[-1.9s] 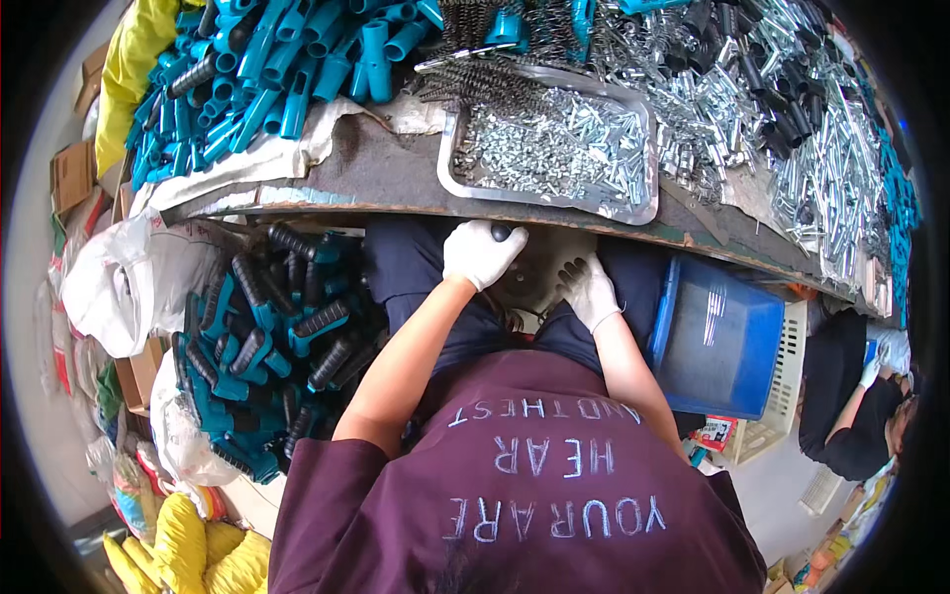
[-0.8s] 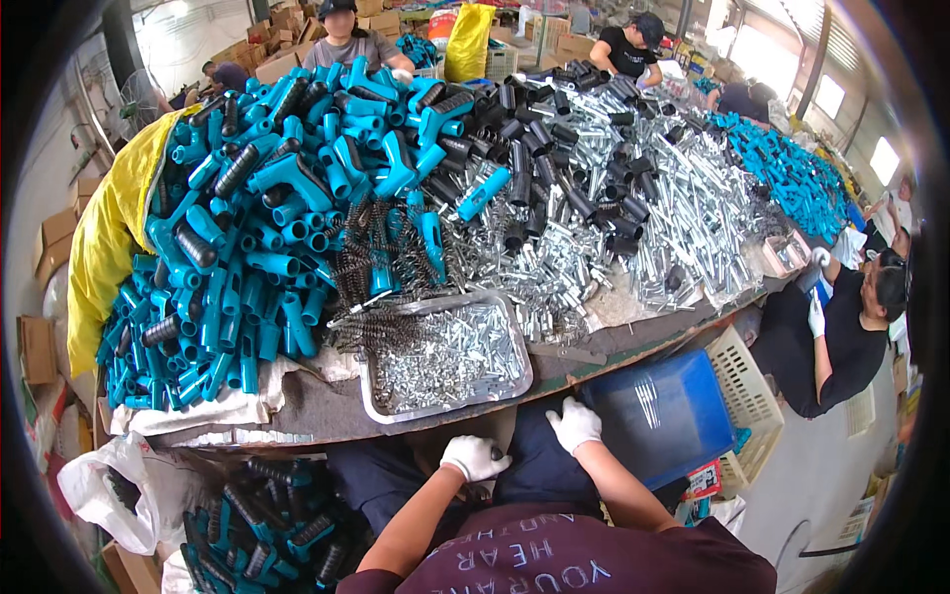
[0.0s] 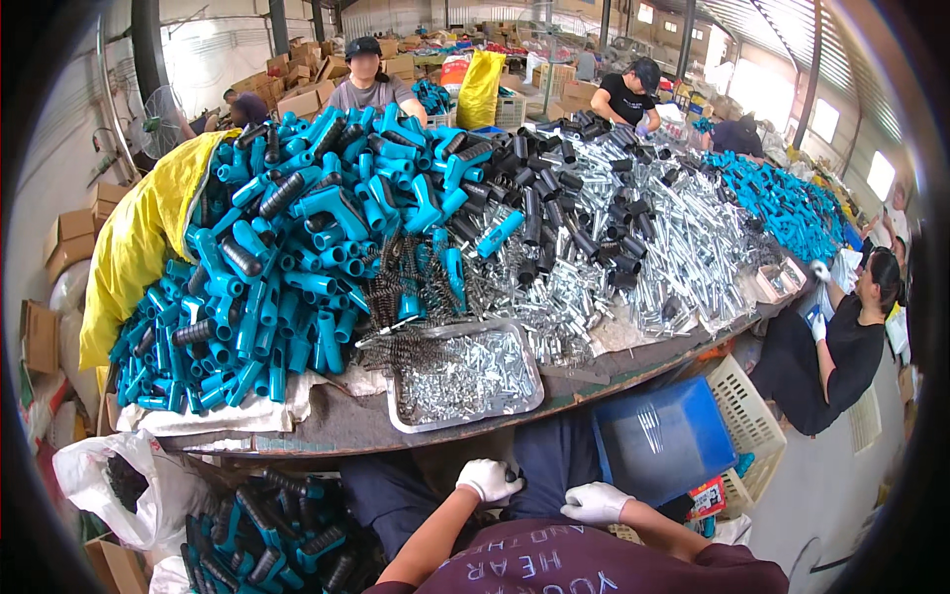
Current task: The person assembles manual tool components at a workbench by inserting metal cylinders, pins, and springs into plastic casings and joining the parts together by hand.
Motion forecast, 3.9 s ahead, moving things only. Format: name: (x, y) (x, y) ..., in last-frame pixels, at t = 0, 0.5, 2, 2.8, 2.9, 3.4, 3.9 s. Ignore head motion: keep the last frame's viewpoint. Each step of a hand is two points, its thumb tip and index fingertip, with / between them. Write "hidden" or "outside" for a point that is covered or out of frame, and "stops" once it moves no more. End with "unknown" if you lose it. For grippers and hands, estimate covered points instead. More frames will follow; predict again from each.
assembled teal and black pistol-grip tool: (511, 474) (498, 471) hidden (477, 489) (448, 496) outside hidden
left hand: (522, 482)/(503, 480) (520, 490)/(499, 482) (513, 503)/(518, 491) (478, 495)/(471, 488) (434, 510)/(434, 503) outside (260, 476)/(240, 457)
right hand: (563, 509)/(575, 509) (493, 472)/(499, 469) (462, 478)/(476, 482) (487, 447)/(480, 452) (485, 439)/(477, 442) (501, 436)/(487, 448) (496, 473)/(482, 471)

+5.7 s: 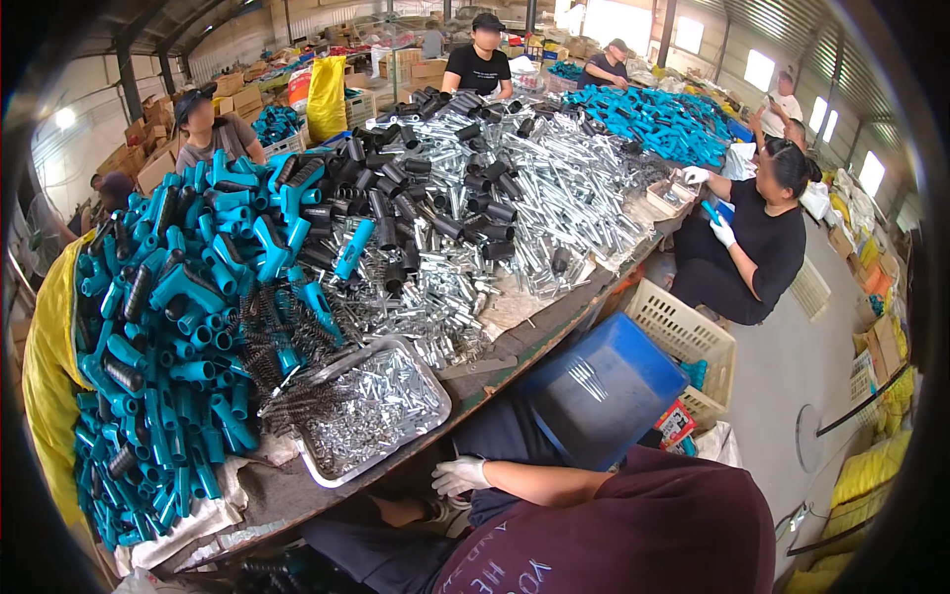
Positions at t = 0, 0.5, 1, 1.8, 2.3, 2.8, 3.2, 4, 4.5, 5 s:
steel cylinder: hidden hidden hidden hidden hidden hidden hidden hidden (371, 420) (275, 470)
right hand: (435, 466)/(432, 476) (430, 461)/(427, 472) (434, 461)/(427, 473) (438, 359)/(441, 360) (440, 351)/(442, 355) (438, 351)/(439, 355) (446, 352)/(450, 359) (401, 316)/(392, 310) (376, 410)/(373, 407) (499, 229)/(511, 217)

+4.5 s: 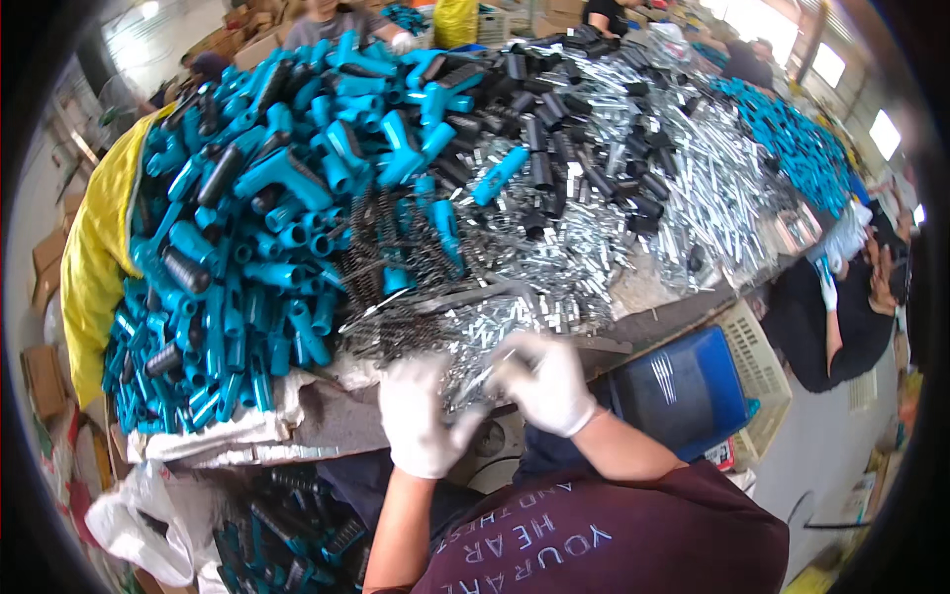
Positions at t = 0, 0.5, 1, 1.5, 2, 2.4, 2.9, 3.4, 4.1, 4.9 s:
steel cylinder: (484, 377) (343, 391) (348, 395) (357, 399) (362, 401) (329, 394) (457, 432) (478, 436) (349, 379) (428, 400)
thin silver metal rods: hidden hidden hidden hidden hidden (577, 246) (425, 402) (486, 428) (355, 371) (441, 387)
left hand: (462, 390)/(447, 366) (350, 393)/(350, 398) (358, 397)/(355, 397) (362, 398)/(359, 398) (367, 395)/(360, 393) (354, 399)/(361, 401) (399, 396)/(426, 388) (470, 432)/(471, 412) (360, 382)/(357, 385) (435, 401)/(427, 391)
right hand: (493, 369)/(490, 363) (653, 206)/(664, 197) (614, 151)/(628, 160) (613, 153)/(632, 158) (619, 151)/(637, 156) (586, 245)/(582, 237) (477, 437)/(474, 408) (498, 407)/(485, 435) (512, 270)/(533, 262) (521, 351)/(524, 351)

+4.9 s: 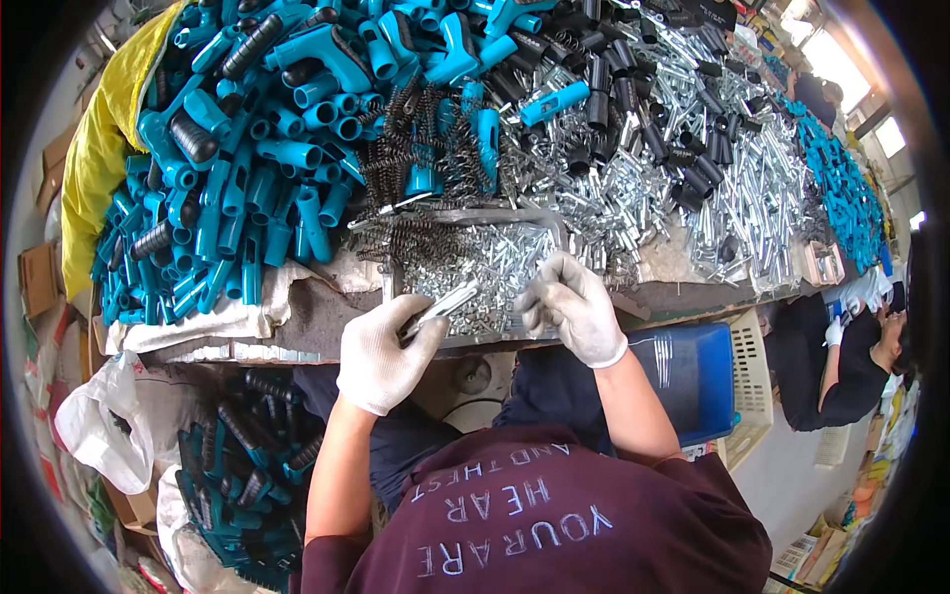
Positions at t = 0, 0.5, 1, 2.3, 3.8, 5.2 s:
steel cylinder: (426, 316) (403, 306) (408, 307) (309, 293) (486, 324) (438, 345)
thin silver metal rods: (444, 304) (415, 291) (422, 293) (307, 273) (550, 303) hidden
left hand: (434, 319)/(427, 307) (412, 306)/(406, 308) (417, 311)/(410, 308) (303, 277)/(318, 289) (502, 334)/(496, 331) (453, 347)/(439, 339)
right hand: (539, 284)/(542, 285) (479, 317)/(511, 291) (488, 305)/(516, 284) (638, 350)/(631, 353) (551, 309)/(545, 297) (633, 244)/(617, 241)

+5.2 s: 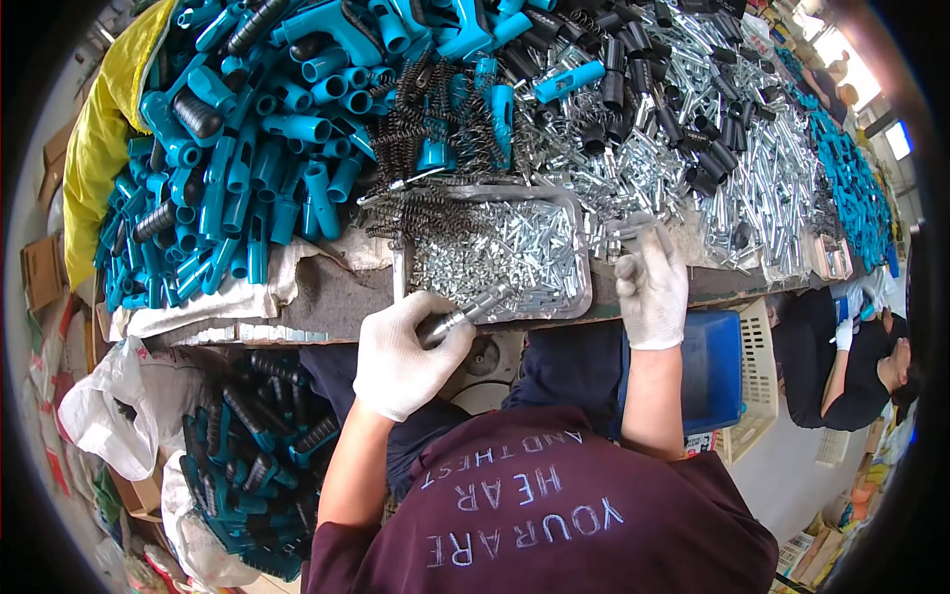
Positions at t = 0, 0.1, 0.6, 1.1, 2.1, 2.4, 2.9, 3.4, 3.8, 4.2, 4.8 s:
steel cylinder: (450, 322) (454, 314) (471, 317) (488, 305) (465, 275) (436, 288) (449, 271) (456, 287) (475, 309) (480, 332) hidden
teal slotted tube casing: (502, 122) (502, 122) (502, 122) (502, 122) (502, 122) (502, 122) (524, 101) (577, 213) (574, 273) (535, 305) (504, 311)
short silver metal fitting: (629, 229) (600, 234) (530, 273) (517, 283) (500, 248) (495, 252) (485, 260) (477, 268) (505, 294) hidden hidden
left hand: (465, 324)/(450, 316) (465, 322)/(450, 311) (473, 327)/(454, 321) (471, 327)/(470, 330) (469, 292)/(465, 290) (458, 290)/(453, 297) (458, 286)/(453, 300) (451, 299)/(449, 314) (469, 323)/(463, 321) (469, 322)/(465, 330) (492, 330)/(495, 318)
right hand: (648, 222)/(631, 219) (628, 227)/(612, 222) (541, 276)/(522, 272) (529, 273)/(501, 270) (543, 210)/(519, 194) (515, 131)/(516, 129) (514, 102)/(528, 102) (590, 208)/(600, 190) (604, 259)/(594, 250) (571, 276)/(557, 272) (523, 286)/(509, 292)

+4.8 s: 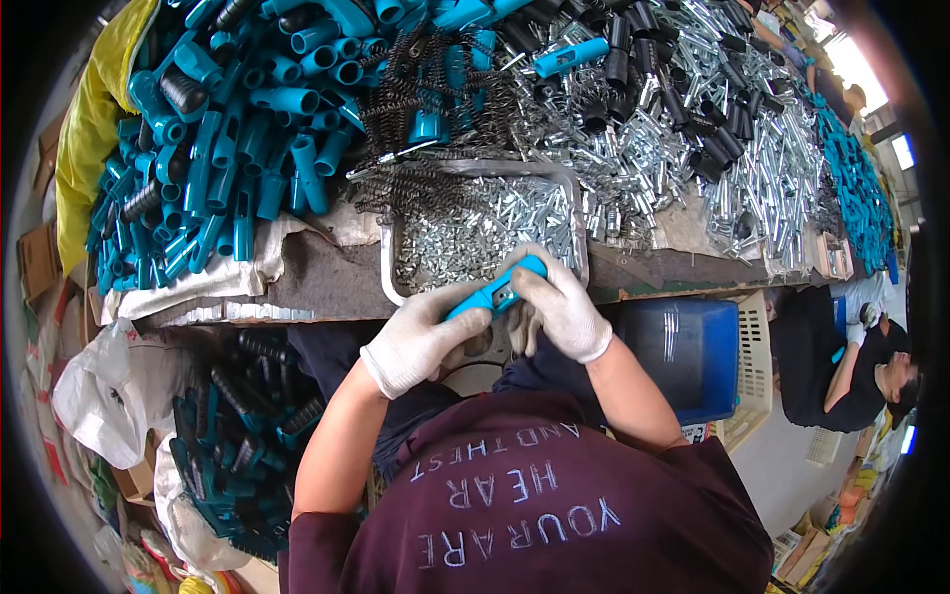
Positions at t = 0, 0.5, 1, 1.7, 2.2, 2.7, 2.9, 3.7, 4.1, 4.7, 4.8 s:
steel cylinder: hidden hidden hidden hidden hidden (555, 308) (551, 315) (543, 326) (542, 336) (563, 327) (562, 331)
teal slotted tube casing: (497, 293) (447, 248) (440, 245) (469, 246) (538, 221) (586, 228) (558, 232) (537, 246) (531, 254) (556, 247) (548, 251)
left hand: (484, 312)/(488, 300) (444, 277)/(441, 253) (442, 272)/(438, 248) (468, 276)/(444, 245) (523, 268)/(511, 247) (480, 248)/(470, 248) (474, 238)/(461, 239) (513, 257)/(507, 251) (522, 261)/(506, 255) (474, 241)/(469, 239) (477, 245)/(470, 243)
right hand: (518, 267)/(503, 273) (509, 228)/(512, 220) (507, 224)/(512, 219) (483, 249)/(491, 246) (553, 219)/(520, 219) (598, 221)/(561, 221) (566, 229)/(534, 230) (544, 246)/(520, 246) (534, 260)/(506, 234) (560, 237)/(533, 250) (560, 238)/(529, 253)

